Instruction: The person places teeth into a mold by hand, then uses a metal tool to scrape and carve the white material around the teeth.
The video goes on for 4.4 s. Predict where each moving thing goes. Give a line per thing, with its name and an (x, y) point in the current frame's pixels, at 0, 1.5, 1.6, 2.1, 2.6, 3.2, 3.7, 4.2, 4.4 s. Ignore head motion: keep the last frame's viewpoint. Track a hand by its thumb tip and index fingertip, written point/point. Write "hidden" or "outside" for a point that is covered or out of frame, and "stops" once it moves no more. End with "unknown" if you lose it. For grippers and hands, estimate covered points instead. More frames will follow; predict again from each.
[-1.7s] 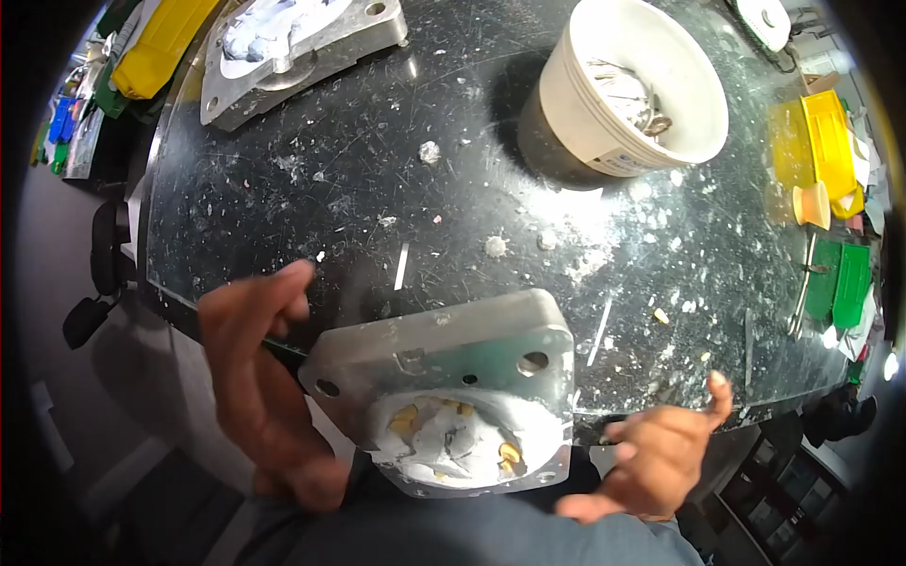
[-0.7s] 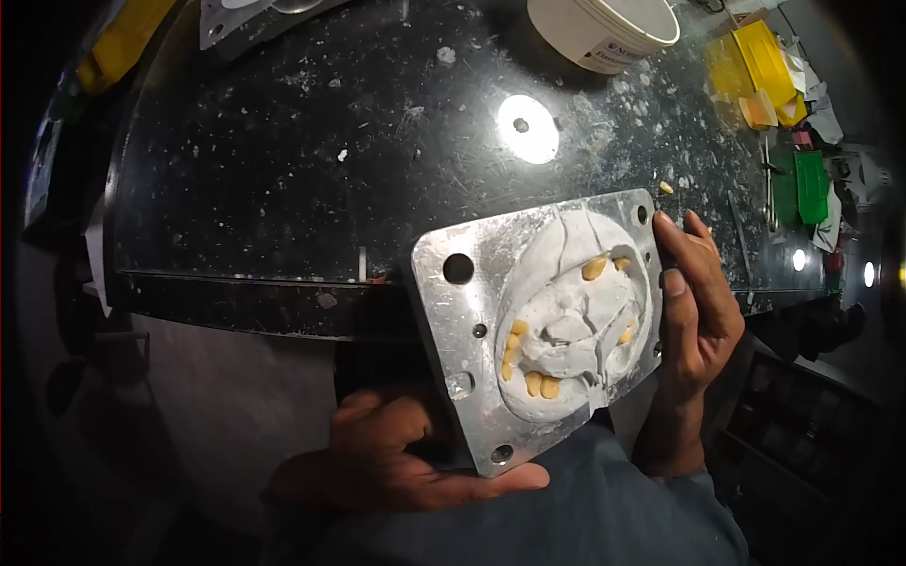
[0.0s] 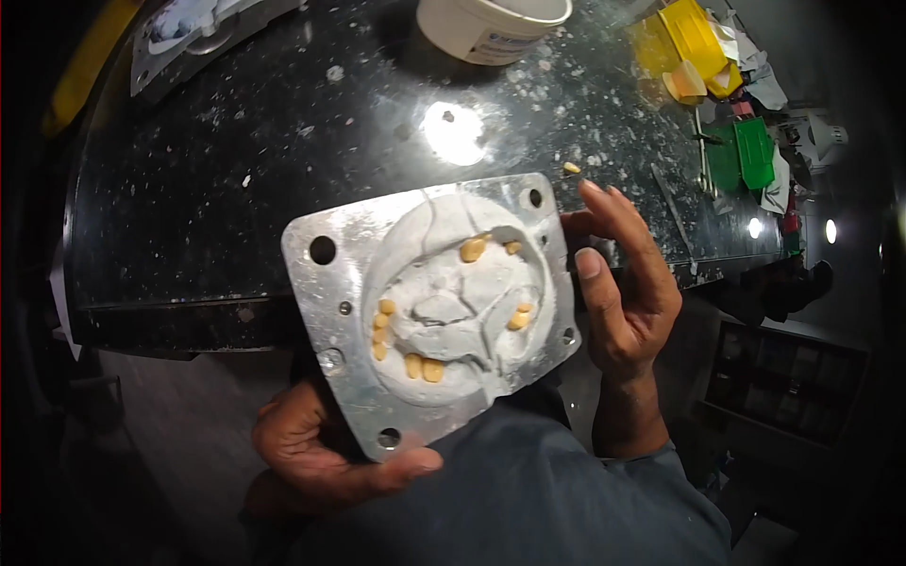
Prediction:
square metal mold with white plaster: (439, 308) (438, 310) (442, 304) (425, 308) (435, 303) (420, 312) (417, 316) (427, 310) (423, 302)
yellowish artificial tooth: hidden (457, 237) (598, 158) (580, 172) (573, 173) (423, 244) (419, 244) (413, 252) (408, 242)
large yellowish artificial molar: (471, 249) (493, 272) (489, 267) (469, 281) (488, 273) hidden hidden (498, 283) (497, 283)
left hand: (428, 460)/(379, 366) (290, 362)/(312, 355) (282, 352)/(309, 354) (247, 325)/(288, 323) (248, 327)/(295, 322) (262, 323)/(301, 328) (269, 318)/(301, 329) (265, 315)/(299, 324) (265, 318)/(298, 322)
right hand: (575, 254)/(584, 187) (506, 224)/(502, 200) (612, 170)/(638, 130) (601, 183)/(601, 161) (583, 185)/(575, 171) (465, 239)/(453, 228) (459, 232)/(447, 224) (451, 224)/(463, 208) (460, 213)/(463, 184)

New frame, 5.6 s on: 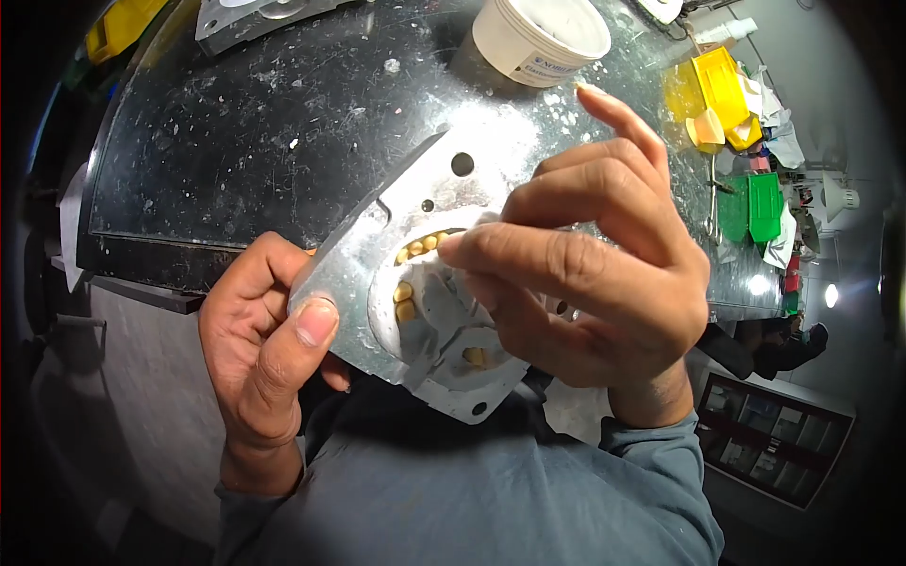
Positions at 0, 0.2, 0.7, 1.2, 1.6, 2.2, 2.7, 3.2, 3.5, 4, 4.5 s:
square metal mold with white plaster: (432, 280) (428, 283) (420, 284) (421, 291) (426, 286) (441, 286) (429, 286) (424, 296) (423, 294) (428, 285) (457, 283)
yellowish artificial tooth: (443, 239) (441, 241) (437, 247) (448, 244) (455, 241) hidden hidden (461, 243) (459, 240) (456, 236) (442, 245)
left hand: (316, 300)/(321, 297) (323, 300)/(323, 299) (327, 297)/(323, 301) (325, 300)/(326, 303) (322, 300)/(325, 298) (310, 284)/(325, 285) (312, 283)/(322, 286) (320, 287)/(318, 297) (322, 286)/(321, 296) (313, 291)/(321, 297) (367, 368)/(374, 317)
right hand: (478, 265)/(461, 240) (465, 268)/(437, 240) (460, 280)/(443, 249) (452, 285)/(423, 271) (495, 249)/(488, 225) (480, 245)/(479, 217) (493, 251)/(489, 232) (489, 250)/(483, 221) (483, 258)/(481, 224) (506, 289)/(505, 251) (512, 260)/(500, 231)

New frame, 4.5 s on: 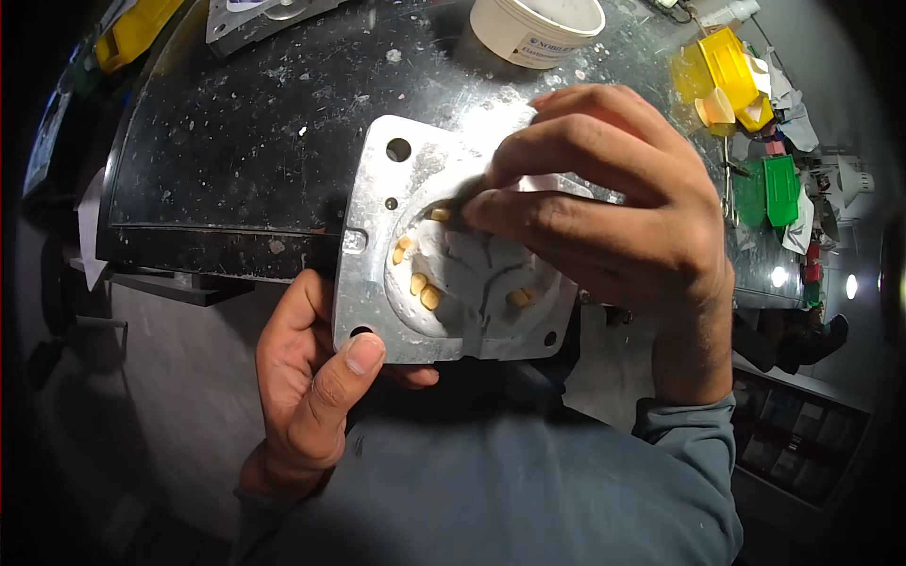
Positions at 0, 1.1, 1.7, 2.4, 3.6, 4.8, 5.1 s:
square metal mold with white plaster: (456, 252) (476, 239) (477, 239) (475, 232) (466, 238) (473, 242) (474, 243)
yellowish artificial tooth: (440, 215) (435, 197) (444, 191) (454, 182) hidden hidden hidden
left hand: (364, 332)/(376, 289) (362, 307)/(371, 267) (327, 275)/(330, 272) (383, 160)/(392, 159) (370, 165)/(385, 163) unknown
right hand: (511, 228)/(495, 197) (604, 147)/(611, 130) (537, 211)/(547, 192) (535, 201)/(536, 138) (515, 212)/(494, 193) (652, 219)/(649, 202) (648, 175)/(640, 174)

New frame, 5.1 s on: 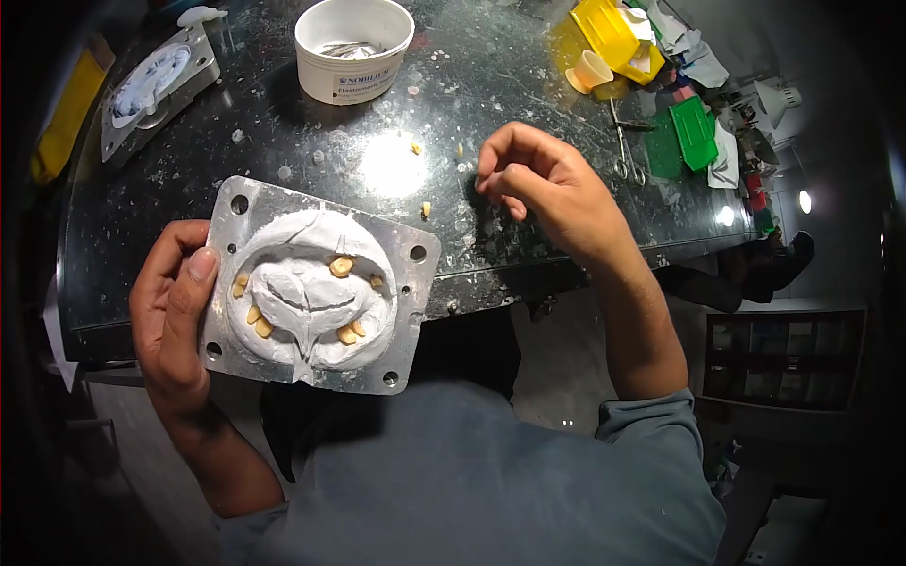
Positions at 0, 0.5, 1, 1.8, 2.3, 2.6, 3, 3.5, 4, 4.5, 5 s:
square metal mold with white plaster: (317, 287) (315, 286) (313, 286) (308, 278) (287, 277) (261, 271) (260, 268) (263, 267) (261, 265) (256, 269) (252, 270)
large yellowish artificial molar: (340, 266) (344, 265) (345, 264) (343, 246) (302, 241) (274, 233) (287, 232) stops
left hand: (196, 249)/(226, 236) (197, 249)/(225, 240) (199, 246)/(224, 243) (199, 225)/(225, 240) (168, 242)/(193, 238) (149, 233)/(176, 221) (155, 232)/(185, 228) (151, 233)/(184, 224) (154, 234)/(182, 226) (156, 236)/(184, 232) (158, 232)/(180, 236)
right hand: (489, 167)/(483, 169) (409, 90)/(416, 76) (434, 89)/(433, 99) (442, 207)/(418, 196) (448, 190)/(433, 179) (446, 177)/(438, 165) (428, 247)/(403, 216) (450, 254)/(425, 199) (420, 250)/(395, 230) (327, 141)/(324, 130) (260, 97)/(247, 86)

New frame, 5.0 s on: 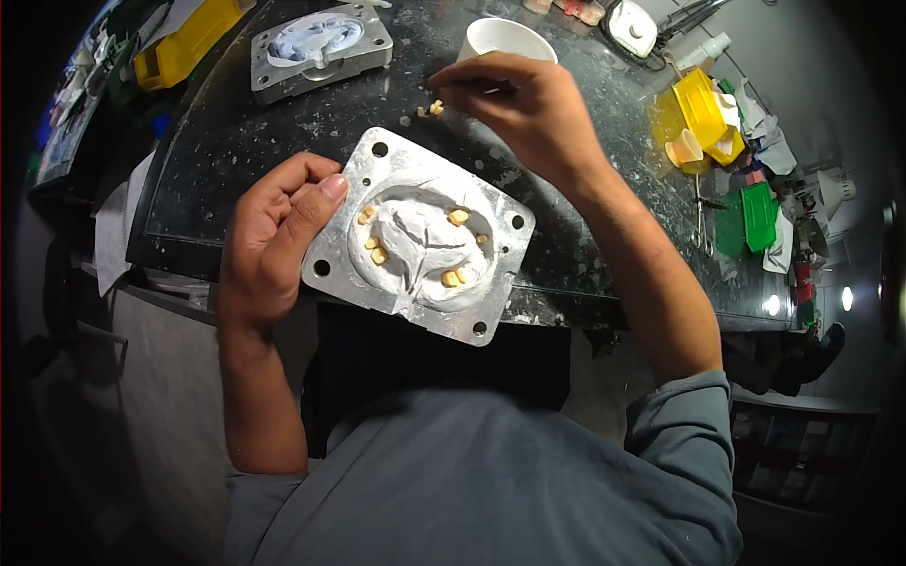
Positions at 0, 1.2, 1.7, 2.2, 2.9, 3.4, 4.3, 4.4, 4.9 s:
right hand: (449, 97)/(437, 83) (391, 213)/(402, 190) (450, 104)/(448, 88) (450, 97)/(447, 87) (395, 220)/(394, 203) (561, 246)/(574, 253) (511, 199)/(512, 173) (514, 209)/(513, 183) (560, 155)/(554, 137)

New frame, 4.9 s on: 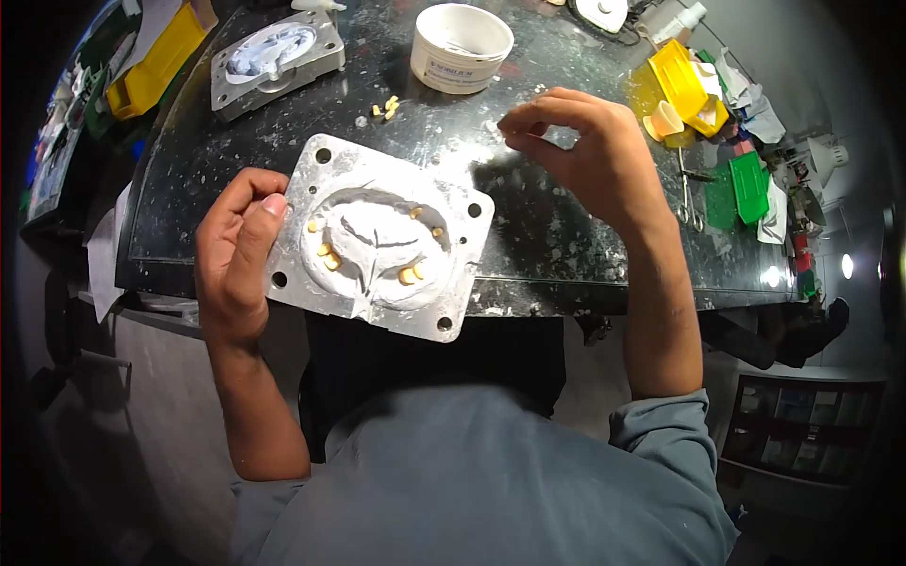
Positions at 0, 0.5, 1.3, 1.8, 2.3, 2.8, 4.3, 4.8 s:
dark metal carving tool: (698, 175) (698, 175) (698, 175) (698, 175) (698, 175) (698, 175) (723, 155) (742, 288)
right hand: (519, 138)/(511, 120) (578, 62)/(578, 54) (588, 111)/(578, 97) (440, 244)/(430, 215) (438, 228)/(430, 211) (435, 220)/(435, 204) (734, 143)/(732, 101) (756, 294)/(742, 258)

